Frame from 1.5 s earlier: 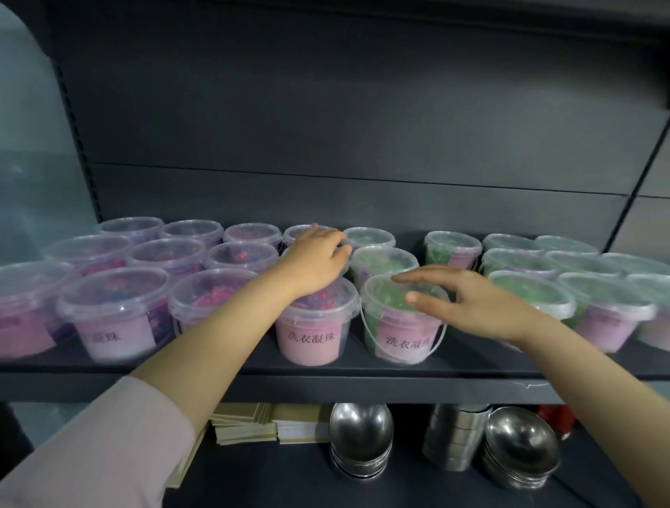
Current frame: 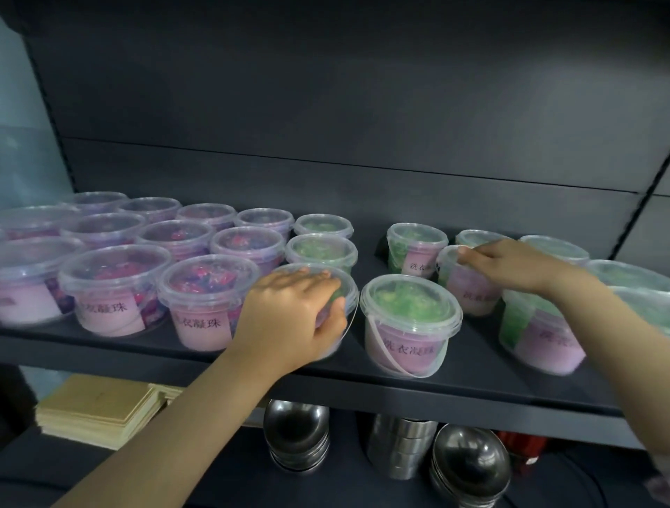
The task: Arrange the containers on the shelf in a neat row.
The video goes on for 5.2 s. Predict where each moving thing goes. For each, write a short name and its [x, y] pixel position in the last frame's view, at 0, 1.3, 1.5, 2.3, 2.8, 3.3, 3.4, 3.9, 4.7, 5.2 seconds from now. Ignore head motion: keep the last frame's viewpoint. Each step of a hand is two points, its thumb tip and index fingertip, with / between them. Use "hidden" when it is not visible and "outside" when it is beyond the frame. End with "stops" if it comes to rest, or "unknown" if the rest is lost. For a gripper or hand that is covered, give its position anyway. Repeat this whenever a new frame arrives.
clear tub of green pods with pink label: [316, 310] [316, 305] [313, 304] [310, 310] [308, 307] [299, 307] stops
clear tub of green pods with pink label: [409, 326] [409, 326] [409, 326] [409, 326] [394, 322] [412, 328] [419, 329] [419, 327] [413, 328] [412, 328]
clear tub of green pods with pink label: [470, 281] [384, 260] [384, 260] [385, 263] [395, 261] stops
clear tub of green pods with pink label: [416, 250] [375, 236] [375, 235] [382, 234] stops
clear tub of green pods with pink label: [544, 333] [544, 333] [544, 333] [544, 333] [544, 333] [544, 333] [554, 327] [522, 341] [509, 338] [509, 338]
clear tub of green pods with pink label: [552, 273] [552, 273] [552, 273] [552, 273] [552, 273] [552, 273] [552, 273] [552, 273] [557, 290] [520, 285]
left hand: [333, 298]/[330, 294] [338, 293]/[331, 287] [337, 296]/[331, 288] [335, 302]/[331, 301] [334, 300]/[326, 310] [412, 298]/[416, 255] [451, 302]/[445, 265] [452, 314]/[443, 305] [466, 260]/[456, 225] [446, 285]/[428, 258]
right hand: [458, 247]/[460, 263] [370, 221]/[380, 229] [369, 222]/[377, 230] [402, 263]/[395, 270] [409, 338]/[396, 300] [507, 306]/[506, 269] [551, 309]/[545, 283] [535, 344]/[516, 323] [566, 245]/[541, 253] [533, 258]/[521, 277]

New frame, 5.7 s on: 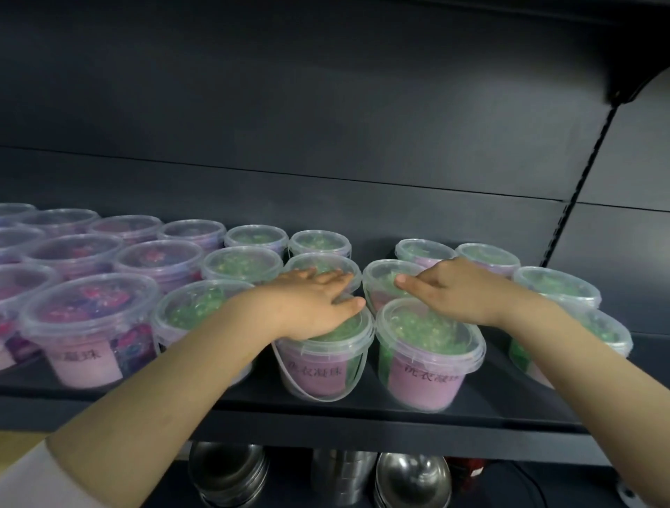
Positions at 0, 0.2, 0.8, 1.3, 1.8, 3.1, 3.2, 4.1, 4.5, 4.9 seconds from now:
clear tub of green pods with pink label: [322, 350] [322, 351] [325, 348] [326, 347] [324, 347] [324, 348] [323, 348] [312, 335] stops
clear tub of green pods with pink label: [424, 253] [424, 253] [425, 261] [374, 252] [378, 250] stops
clear tub of green pods with pink label: [576, 346] [576, 346] [576, 346] [576, 346] [576, 346] [576, 346] [576, 346] [574, 345] [541, 365] [540, 364]
left hand: [363, 299]/[353, 271] [365, 298]/[353, 275] [359, 290]/[346, 263] [358, 289]/[345, 262] [358, 288]/[344, 264] [358, 289]/[345, 266] [358, 288]/[344, 267] [489, 325]/[481, 294] [473, 325]/[476, 309] [475, 328]/[476, 311]
right hand: [396, 273]/[437, 307] [400, 259]/[413, 289] [417, 240]/[422, 253] [361, 237]/[377, 250] [380, 232]/[373, 241] [426, 363]/[397, 322] [425, 361]/[397, 322] [570, 332]/[551, 311] [543, 361]/[515, 334] [544, 364]/[518, 334]

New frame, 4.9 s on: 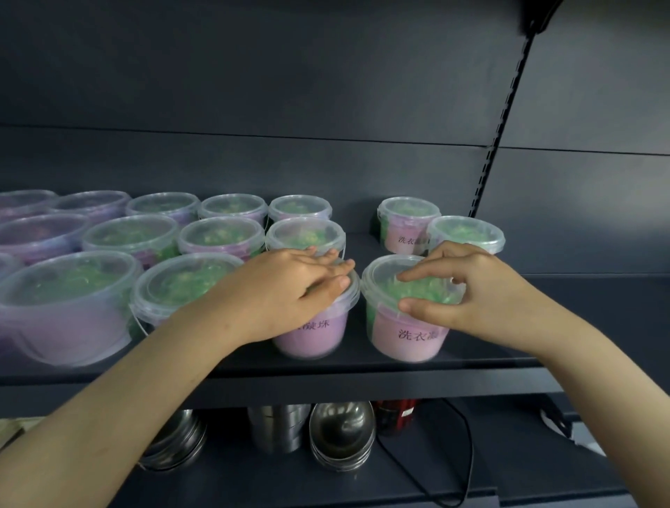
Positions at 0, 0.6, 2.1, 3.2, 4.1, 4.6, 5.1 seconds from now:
clear tub of green pods with pink label: [465, 236] [459, 250] [383, 240] stops
clear tub of green pods with pink label: [407, 224] [407, 224] [407, 224] [356, 211] [364, 209] stops
left hand: [345, 279]/[359, 261] [347, 256]/[330, 230] [348, 253]/[333, 228] [348, 254]/[333, 228] [346, 254]/[331, 230] [355, 248]/[360, 230] [339, 318]/[354, 257]
right hand: [402, 307]/[393, 281] [452, 231]/[452, 241] [406, 294]/[382, 267] [351, 204]/[352, 210] [389, 227]/[369, 238] [430, 320]/[403, 281] [427, 322]/[405, 289]

